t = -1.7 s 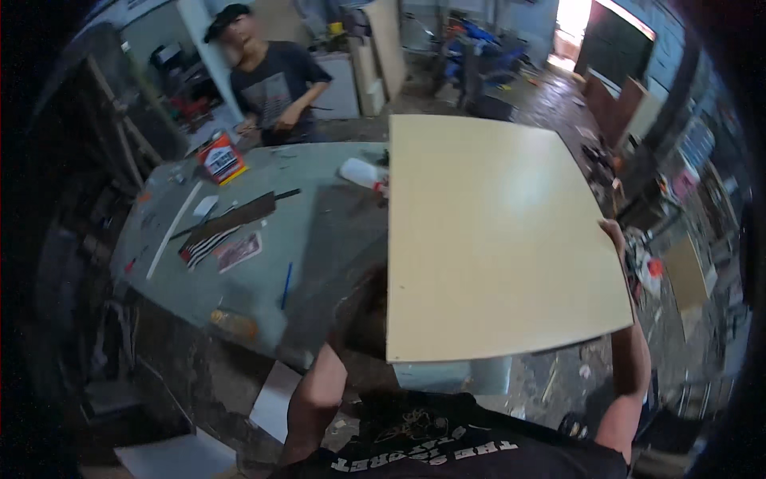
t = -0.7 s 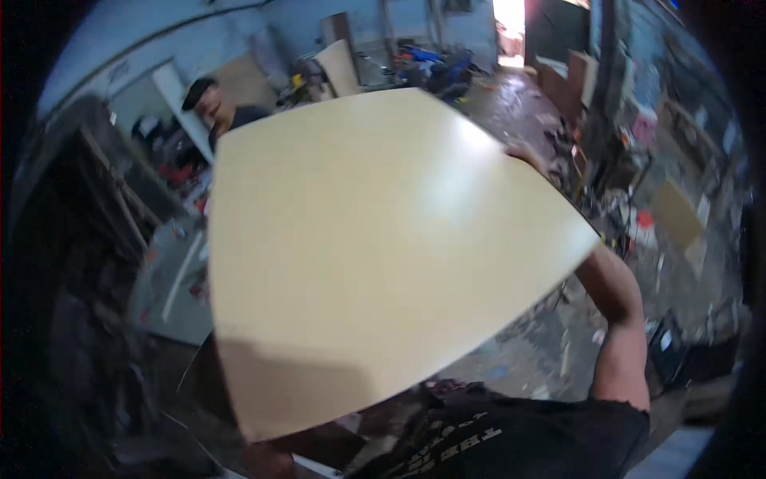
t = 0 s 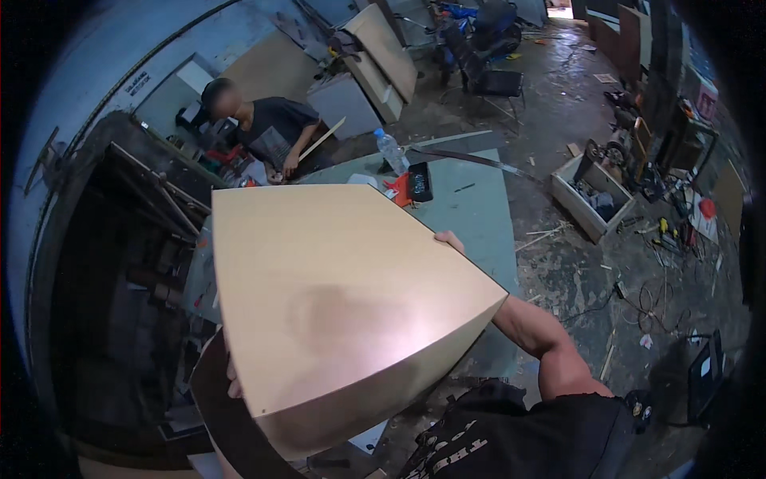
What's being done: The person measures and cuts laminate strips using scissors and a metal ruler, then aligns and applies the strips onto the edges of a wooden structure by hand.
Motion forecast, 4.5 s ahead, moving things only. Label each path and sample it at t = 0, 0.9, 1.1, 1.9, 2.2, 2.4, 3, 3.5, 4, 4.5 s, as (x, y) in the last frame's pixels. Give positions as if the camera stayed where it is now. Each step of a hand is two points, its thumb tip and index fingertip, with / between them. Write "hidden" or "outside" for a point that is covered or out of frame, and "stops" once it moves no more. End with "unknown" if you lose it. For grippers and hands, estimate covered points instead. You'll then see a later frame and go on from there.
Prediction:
U-shaped wooden structure with white interior: (341, 293) (402, 279) (410, 269) (408, 236) stops
wide beige laminate strip: (227, 419) (311, 371) (334, 357) (363, 384) (339, 409) (349, 409) (393, 425) (398, 406) (405, 401) (403, 402)
left hand: (240, 308)/(263, 319) (343, 280)/(344, 305) (371, 265)/(370, 286) (360, 280)/(363, 299) (373, 323)/(361, 319) (352, 361)/(357, 363) (318, 422)/(323, 413) (309, 408)/(310, 405) (307, 412)/(312, 410) (313, 410)/(316, 406)
right hand: (434, 235)/(408, 244) (458, 250)/(453, 265) (458, 258)/(461, 269) (553, 201)/(530, 187) (403, 370)/(403, 303) (421, 374)/(418, 331) (499, 351)/(497, 329) (490, 339)/(488, 327) (491, 346)/(488, 322) (497, 346)/(494, 319)

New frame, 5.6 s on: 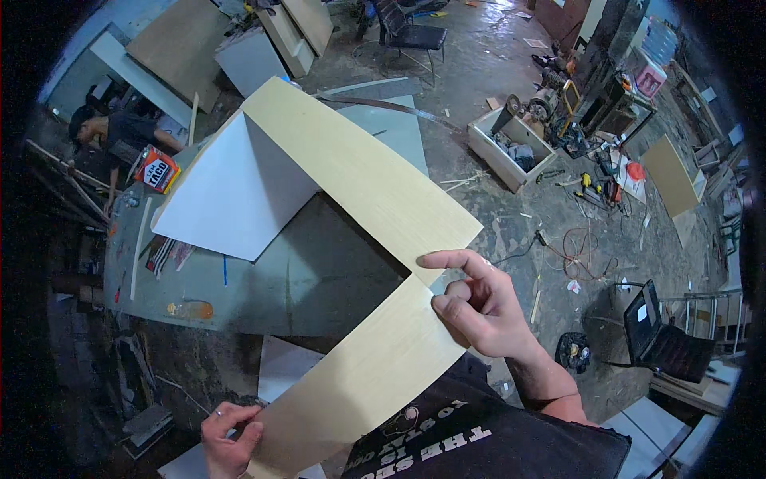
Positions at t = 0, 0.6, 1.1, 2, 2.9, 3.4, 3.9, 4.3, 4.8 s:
wide beige laminate strip: (353, 383) (360, 397) (346, 393) (330, 390) (382, 379) (372, 379) (352, 440) stops
left hand: (261, 425)/(256, 413) (275, 430)/(269, 420) (274, 440)/(260, 419) (437, 365)/(410, 304) (405, 284)/(380, 276) (415, 288)/(395, 277) (294, 359)/(248, 324) outside (352, 471)/(345, 467)
right hand: (441, 301)/(424, 263) (462, 280)/(450, 243) (438, 300)/(428, 246) (450, 209)/(434, 175) (446, 219)/(425, 188) (443, 241)/(434, 193) (469, 208)/(475, 157) outside (330, 455)/(325, 447)

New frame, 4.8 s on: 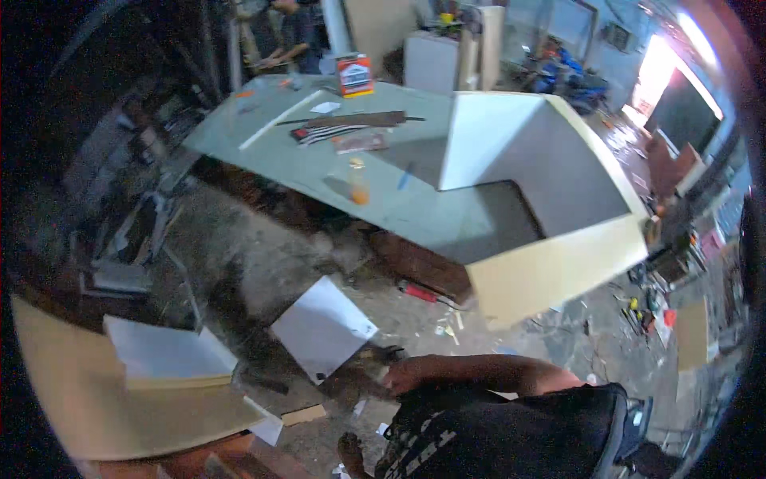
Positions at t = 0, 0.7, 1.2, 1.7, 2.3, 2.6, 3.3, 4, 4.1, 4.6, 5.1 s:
narrower beige laminate strip with brown back: (357, 120) (357, 120) (357, 120) (364, 113) (354, 77) (391, 58) (444, 65) (487, 89) (490, 92) (493, 93) (499, 95)
left hand: (356, 437)/(351, 430) (314, 374)/(314, 374) (303, 195)/(302, 191) (342, 129)/(343, 113) (334, 92)/(332, 96) (350, 84)/(352, 85) (376, 89)/(381, 88) (447, 79)/(453, 80) (448, 81)/(454, 83) (458, 81)/(465, 84) (458, 84)/(464, 85)
right hand: (392, 396)/(385, 387) (434, 315)/(433, 317) (426, 322)/(422, 328) (387, 286)/(396, 290) (425, 257)/(426, 263) (437, 169)/(439, 169) (489, 69)/(501, 64) (546, 104)/(550, 108) (548, 108)/(551, 112) (552, 112)/(548, 114) (552, 114)/(552, 116)

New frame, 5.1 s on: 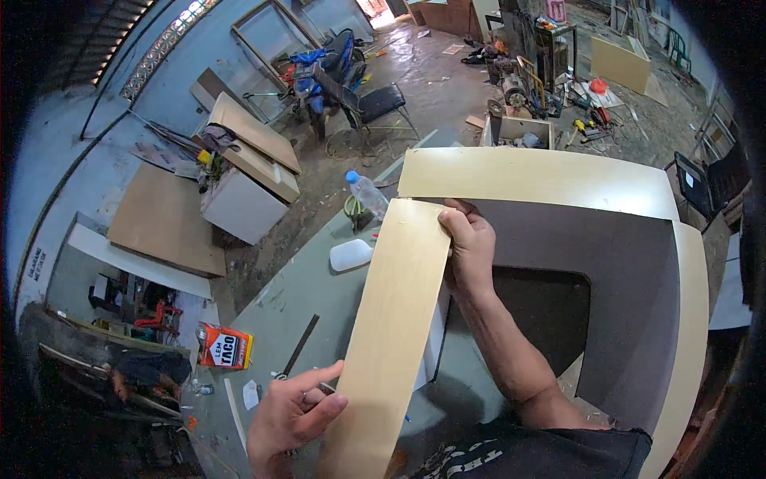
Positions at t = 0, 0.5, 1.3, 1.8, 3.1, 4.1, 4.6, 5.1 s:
narrower beige laminate strip with brown back: (389, 335) (388, 341) (395, 347) (393, 344) (407, 323) (385, 344) (396, 342) (405, 322)
left hand: (341, 399)/(336, 365) (424, 280)/(388, 217) (450, 281)/(400, 220) (442, 276)/(394, 213) (432, 364)/(374, 282) (382, 467)/(332, 399) (399, 464)/(356, 407) (399, 464)/(360, 408)
right hand: (445, 211)/(439, 203) (443, 216)/(437, 208) (449, 211)/(458, 189) (452, 204)/(449, 192) (468, 249)/(459, 225) (461, 210)/(444, 204) (458, 219)/(438, 208) (459, 217)/(443, 206)

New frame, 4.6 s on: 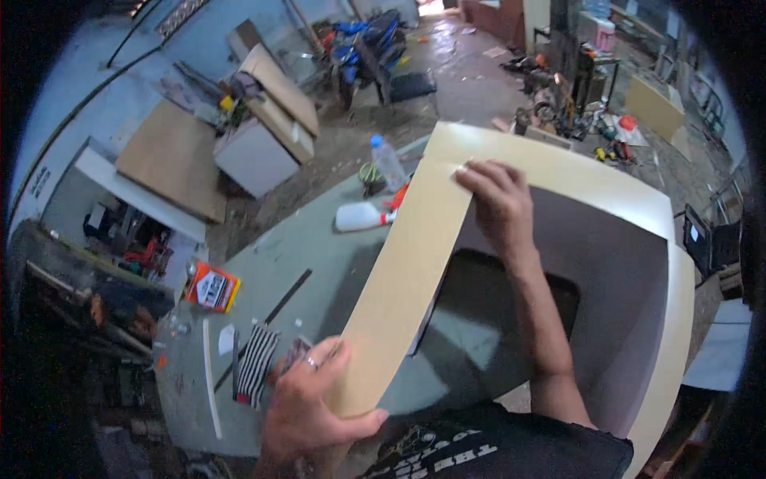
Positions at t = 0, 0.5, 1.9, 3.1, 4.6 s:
narrower beige laminate strip with brown back: (405, 281) (417, 266) (411, 252) (413, 259) (352, 285)
left hand: (378, 417)/(347, 348) (379, 415)/(350, 349) (411, 187)/(401, 165) (385, 392)/(338, 310) (351, 415)/(286, 340)
right hand: (478, 190)/(463, 174) (480, 189)/(468, 174) (477, 197)/(466, 174) (482, 189)/(475, 155) (429, 196)/(420, 216)

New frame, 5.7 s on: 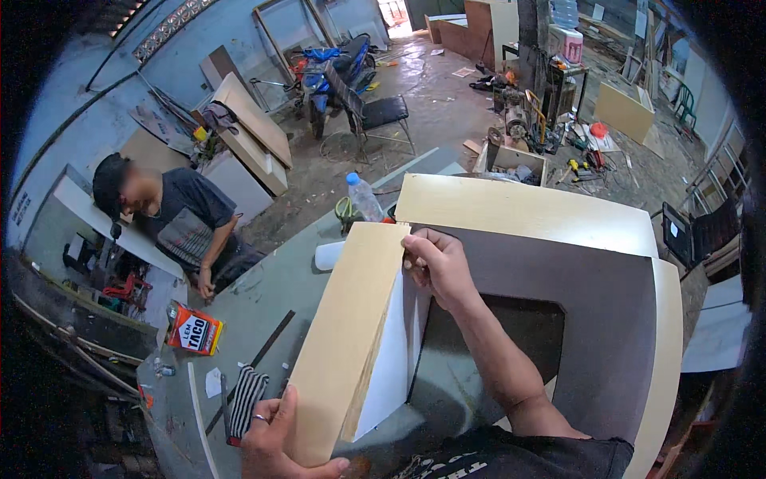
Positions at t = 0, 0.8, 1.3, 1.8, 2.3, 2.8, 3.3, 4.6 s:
narrower beige laminate strip with brown back: (347, 335) (345, 321) (352, 314) (356, 313) (359, 308) (358, 316) (362, 321) (362, 295)
left hand: (341, 462)/(290, 392) (341, 462)/(286, 388) (358, 463)/(297, 392) (354, 460)/(302, 387) (350, 457)/(301, 381) (347, 455)/(303, 383) (356, 447)/(310, 379) (341, 396)/(291, 331)
right hand: (408, 236)/(405, 252) (405, 235)/(405, 251) (407, 231)/(404, 246) (430, 214)/(414, 240) (428, 215)/(414, 242) (427, 214)/(416, 237) (435, 206)/(424, 226) (418, 234)/(410, 245)

